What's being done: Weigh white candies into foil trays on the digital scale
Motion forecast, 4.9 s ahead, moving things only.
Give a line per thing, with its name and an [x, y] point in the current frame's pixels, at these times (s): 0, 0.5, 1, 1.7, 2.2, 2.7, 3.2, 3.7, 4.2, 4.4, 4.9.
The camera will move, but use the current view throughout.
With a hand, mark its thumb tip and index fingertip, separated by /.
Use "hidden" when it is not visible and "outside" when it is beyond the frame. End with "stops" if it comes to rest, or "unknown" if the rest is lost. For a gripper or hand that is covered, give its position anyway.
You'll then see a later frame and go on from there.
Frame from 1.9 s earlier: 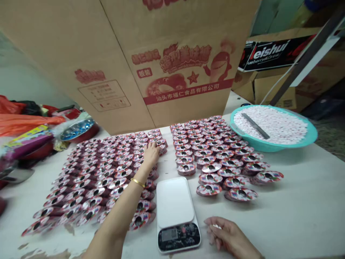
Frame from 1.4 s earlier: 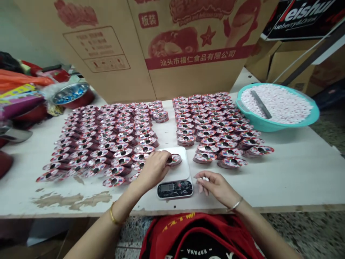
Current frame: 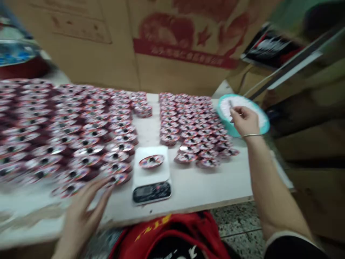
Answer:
handful of white candies: hidden hidden hidden hidden hidden [179, 175] [177, 175] [175, 175] [172, 174] [160, 164] [170, 164]
left hand: [113, 191]/[115, 181] [122, 186]/[124, 176] [120, 187]/[122, 180] [117, 200]/[119, 192] [118, 198]/[121, 190] [125, 196]/[127, 189] unknown

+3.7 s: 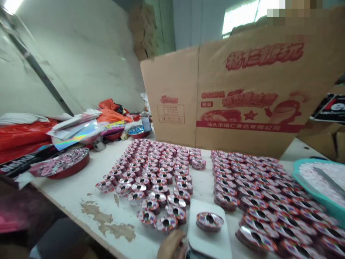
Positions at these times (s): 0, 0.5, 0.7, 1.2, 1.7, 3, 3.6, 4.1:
oval foil candy tray: [210, 221] [210, 221] [210, 221] [210, 221] [210, 221] [213, 211] [279, 254] [275, 253]
handful of white candies: [241, 240] [237, 236] [222, 215] [234, 221] [246, 228] hidden hidden hidden
left hand: [185, 239]/[188, 232] [183, 238]/[184, 234] [183, 238]/[184, 233] [184, 237]/[185, 232] [185, 237]/[186, 231] [225, 223]/[223, 207] outside/[283, 239] [205, 159]/[204, 159]
right hand: [237, 231]/[237, 230] [234, 234]/[235, 238] [221, 215]/[220, 217] [209, 207]/[211, 212] [243, 226]/[238, 219] outside outside outside

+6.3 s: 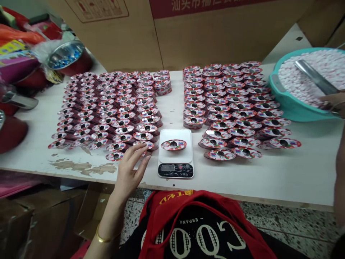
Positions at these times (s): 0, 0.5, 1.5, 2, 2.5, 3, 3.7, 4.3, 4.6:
handful of white candies: hidden [344, 91] [229, 122] [179, 136] [177, 133] [174, 131] hidden hidden hidden
left hand: [148, 157]/[151, 148] [149, 159]/[151, 149] [146, 169]/[148, 161] [146, 168]/[148, 160] [147, 168]/[149, 160] [147, 168]/[149, 160] [150, 166]/[152, 158] stops

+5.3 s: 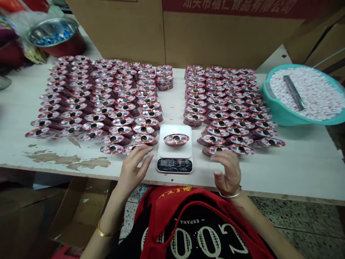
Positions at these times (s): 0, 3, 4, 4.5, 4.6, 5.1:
oval foil candy tray: hidden [171, 105] [179, 117] [176, 140] [175, 141] [171, 141]
long metal scoop: [294, 93] [309, 77] [294, 96] stops
handful of white candies: hidden hidden hidden [195, 130] [187, 133] [179, 134]
left hand: [151, 157]/[155, 149] [169, 111]/[174, 91] [175, 121]/[174, 120] [172, 146]/[170, 134] [163, 146]/[161, 136] [152, 154]/[152, 149]
right hand: [216, 170]/[211, 159] [300, 91]/[298, 93] unknown

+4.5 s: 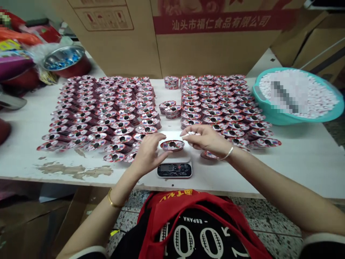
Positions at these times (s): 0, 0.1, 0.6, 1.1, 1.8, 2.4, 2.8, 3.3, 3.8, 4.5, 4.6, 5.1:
handful of white candies: [188, 135] [181, 138] [175, 139] [178, 137] [177, 134] [196, 134] [180, 140] [177, 135] [196, 139] [193, 139] [197, 140] [209, 142]
left hand: [170, 151]/[167, 140] [161, 151]/[158, 142] [151, 160]/[151, 155] [146, 160]/[147, 156] [147, 159]/[148, 155] [176, 152]/[180, 144] [160, 152]/[162, 142] [154, 153]/[156, 145] [157, 153]/[159, 145] [167, 150]/[169, 138] [166, 141]/[170, 134] [175, 132]/[175, 135]
right hand: [182, 137]/[183, 137] [175, 141]/[174, 141] [173, 142]/[169, 143] [177, 135]/[176, 136] [175, 131]/[177, 135] [192, 135]/[190, 134] [175, 142]/[172, 144] [176, 132]/[174, 135] [193, 134]/[191, 134] [189, 133]/[189, 137] [191, 132]/[191, 136] [202, 131]/[200, 136]

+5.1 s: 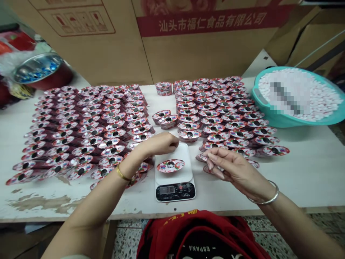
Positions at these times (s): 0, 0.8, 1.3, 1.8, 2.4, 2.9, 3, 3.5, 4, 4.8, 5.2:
oval foil candy tray: [170, 166] [160, 88] [165, 93] stops
oval foil candy tray: [161, 115] [161, 115] [161, 115] [161, 115] [162, 113] [170, 156] [172, 164] [169, 168] stops
handful of white candies: [217, 168] [222, 175] [216, 171] [205, 171] [203, 173] [207, 180] [207, 180] [177, 159] [177, 160] [176, 160] hidden
left hand: [174, 149]/[174, 153] [160, 92]/[160, 85] [151, 94]/[153, 94] unknown
right hand: [207, 155]/[204, 157] [209, 157]/[204, 168] [203, 155]/[201, 166] [195, 155]/[191, 165] [193, 159]/[189, 166] [205, 176]/[198, 171] [203, 178]/[197, 174] [176, 162]/[172, 166] [174, 164]/[170, 164] [176, 159]/[171, 159] [174, 160]/[163, 159]

